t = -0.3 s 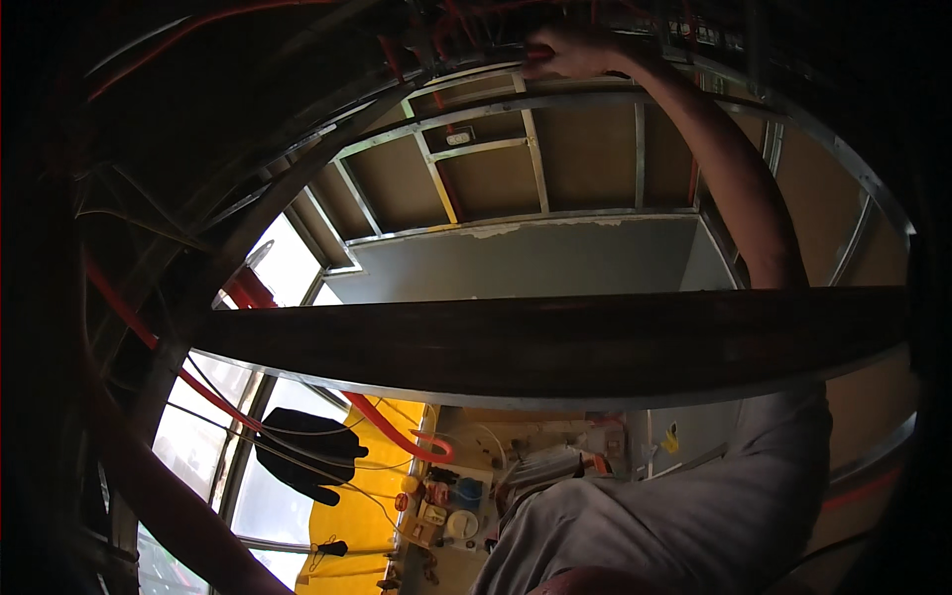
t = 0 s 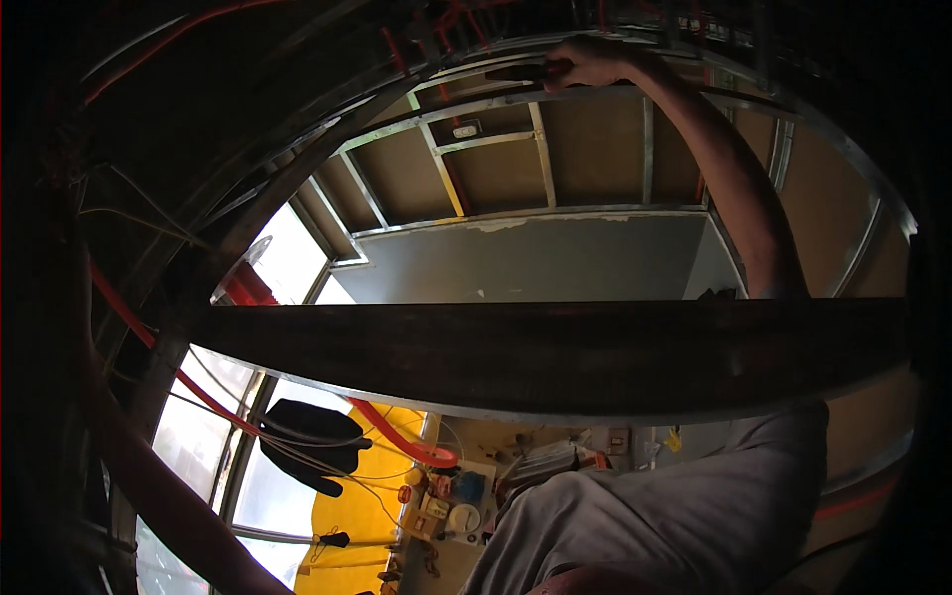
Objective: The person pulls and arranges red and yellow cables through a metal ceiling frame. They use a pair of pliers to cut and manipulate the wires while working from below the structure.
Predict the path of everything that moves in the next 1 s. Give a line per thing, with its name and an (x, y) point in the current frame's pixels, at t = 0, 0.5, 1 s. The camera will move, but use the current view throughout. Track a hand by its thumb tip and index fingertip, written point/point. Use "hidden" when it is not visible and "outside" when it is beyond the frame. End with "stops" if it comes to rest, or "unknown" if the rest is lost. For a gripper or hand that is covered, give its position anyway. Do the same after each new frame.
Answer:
red conduit with wires: (147, 336) (141, 339) (152, 364)
left hand: (99, 247)/(56, 208) (92, 246)/(51, 211) (85, 217)/(42, 185)
right hand: (550, 89)/(556, 76) (556, 106)/(558, 84) (566, 129)/(552, 105)

